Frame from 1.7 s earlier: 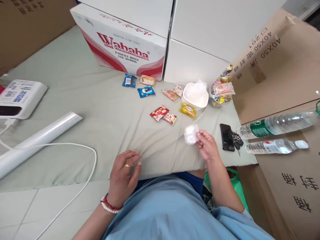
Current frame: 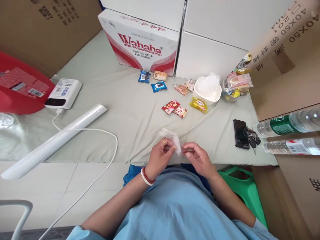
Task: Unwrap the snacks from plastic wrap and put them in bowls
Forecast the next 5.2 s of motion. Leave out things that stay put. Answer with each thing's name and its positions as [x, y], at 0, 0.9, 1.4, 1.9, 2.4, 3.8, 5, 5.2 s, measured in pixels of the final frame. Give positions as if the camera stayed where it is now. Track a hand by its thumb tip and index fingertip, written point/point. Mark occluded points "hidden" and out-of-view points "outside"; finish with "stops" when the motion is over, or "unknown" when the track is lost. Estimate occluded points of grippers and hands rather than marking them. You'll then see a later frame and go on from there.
clear plastic wrap: [171, 139] [175, 137] [172, 136] [180, 139] [170, 146] [162, 142] [160, 141] [159, 142]
blue snack packet: [159, 87] [159, 87] [159, 87] [159, 87] [159, 87] [159, 87] [158, 91] [155, 120]
left hand: [179, 146]/[175, 149] [170, 143]/[168, 145] [150, 136]/[145, 139] [163, 139]/[157, 137] [167, 145]/[162, 143] [148, 139]/[150, 134] [147, 142]/[149, 131] [146, 142]/[148, 129]
right hand: [188, 154]/[183, 149] [192, 140]/[190, 138] [197, 138]/[199, 140] [167, 153]/[167, 150] [176, 141]/[174, 143] [178, 148]/[173, 144] [156, 98]/[156, 91] [152, 124]/[146, 114]

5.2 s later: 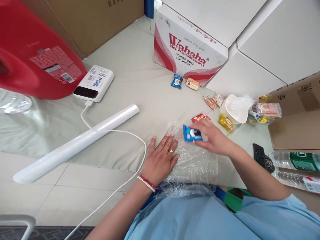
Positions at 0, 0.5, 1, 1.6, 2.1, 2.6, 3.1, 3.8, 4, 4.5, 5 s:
clear plastic wrap: [193, 159] [194, 162] [193, 162] [187, 146] [195, 154] [194, 154] [196, 146] [190, 152] [194, 154] [194, 155] [202, 152]
blue snack packet: [192, 134] [190, 155] [190, 155] [190, 155] [190, 155] [190, 155] [190, 155] hidden hidden hidden hidden
blue snack packet: [177, 81] [177, 81] [182, 96] [186, 151] [195, 156] [193, 154] [193, 154] [193, 158] [193, 153] [191, 155] [196, 149]
left hand: [179, 155]/[179, 141] [178, 155]/[178, 140] [179, 155]/[178, 140] [178, 155]/[179, 141] [173, 159]/[177, 143] [167, 167]/[169, 165] [182, 159]/[186, 152] [189, 154]/[189, 155] [181, 158]/[184, 161] [183, 150]/[179, 149] [195, 162]/[201, 149]
right hand: [193, 140]/[187, 127] [191, 109]/[184, 106] [185, 100]/[182, 94] [190, 161]/[188, 146] [202, 174]/[202, 152] [219, 164]/[214, 163] [207, 135]/[203, 126] [197, 153]/[193, 152] [193, 162]/[185, 158] [191, 170]/[186, 163] [212, 153]/[211, 145]

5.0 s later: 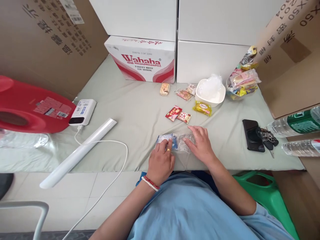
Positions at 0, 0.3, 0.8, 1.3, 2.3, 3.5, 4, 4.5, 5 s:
clear plastic wrap: [175, 142] [172, 141] [160, 142] [179, 138] [163, 154] [193, 132] [194, 136] stops
blue snack packet: [169, 141] [167, 141] [160, 142] [179, 138] [163, 154] [193, 132] [194, 136] stops
crumpled plastic wrap: [213, 87] [213, 87] [213, 87] [213, 87] [215, 85] hidden [172, 140] stops
pink snack packet: [245, 78] [245, 78] [245, 78] [245, 78] [245, 78] [245, 78] [242, 79] [239, 71] [203, 89]
left hand: [170, 153]/[173, 139] [168, 152]/[174, 140] [155, 148]/[154, 140] [177, 148]/[183, 143] [167, 152]/[163, 148] [199, 136]/[194, 129] [197, 139]/[194, 131] stops
right hand: [184, 140]/[184, 133] [182, 140]/[181, 141] [164, 139]/[162, 143] [186, 137]/[182, 138] [203, 91]/[214, 74] [180, 148]/[176, 143] [246, 76]/[253, 79] [236, 73]/[238, 66] [202, 94]/[205, 90]

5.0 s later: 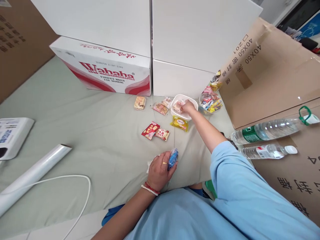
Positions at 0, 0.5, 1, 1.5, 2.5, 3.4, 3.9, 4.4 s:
yellow snack packet: [215, 106] [215, 106] [213, 105] [203, 114] [173, 141] [187, 110] [170, 137] hidden
left hand: [175, 161]/[173, 152] [175, 161]/[173, 151] [175, 161]/[173, 151] [175, 161]/[173, 152] [174, 163]/[173, 153] [178, 169]/[177, 156] [178, 167]/[177, 157] [177, 167]/[177, 159]
right hand: [179, 108]/[182, 105] [219, 91]/[221, 93] [208, 101]/[213, 101] unknown

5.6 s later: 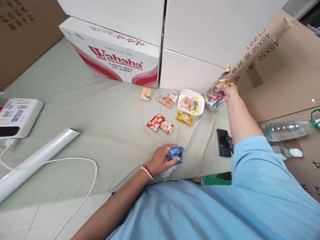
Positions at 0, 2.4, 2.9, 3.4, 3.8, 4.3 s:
brown snack packet: [216, 91] [187, 104] stops
red and white snack packet: [212, 101] [191, 94] stops
blue and pink snack packet: [217, 103] [217, 103] [213, 100] [209, 98] [206, 96] [194, 102]
right hand: [219, 84]/[223, 82] [192, 93]/[196, 93] unknown

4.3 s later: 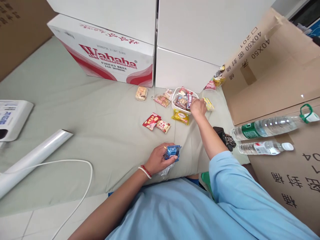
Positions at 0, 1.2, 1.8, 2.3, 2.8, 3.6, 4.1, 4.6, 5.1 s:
clear plastic wrap: [173, 152] [173, 152] [173, 152] [173, 153] [170, 150] [193, 114] [188, 97] stops
blue snack packet: [173, 152] [173, 152] [173, 152] [173, 153] [170, 150] [193, 114] [188, 97] stops
crumpled plastic wrap: [165, 171] [165, 171] [165, 171] [165, 171] [165, 171] [170, 158] [171, 158] [171, 158] [167, 155]
yellow and dark snack packet: [209, 104] [208, 85] [175, 98] [179, 101] [180, 96] stops
clear plastic bowl: [209, 103] [209, 103] [209, 103] [209, 103] [209, 103] [209, 103] [209, 103] [211, 106] [203, 133]
left hand: [177, 157]/[176, 152] [177, 157]/[176, 151] [178, 158]/[177, 149] [178, 158]/[177, 150] [174, 153]/[173, 146] [172, 150]/[166, 138] [169, 149]/[169, 144] [175, 169]/[175, 155] [169, 159]/[170, 148]
right hand: [194, 97]/[193, 101] [206, 95]/[206, 87] [184, 99]/[173, 92] [182, 97]/[173, 93] [181, 99]/[174, 85] [194, 113]/[196, 104] [189, 98]/[192, 95] [205, 109]/[208, 104] [206, 149]/[199, 147]

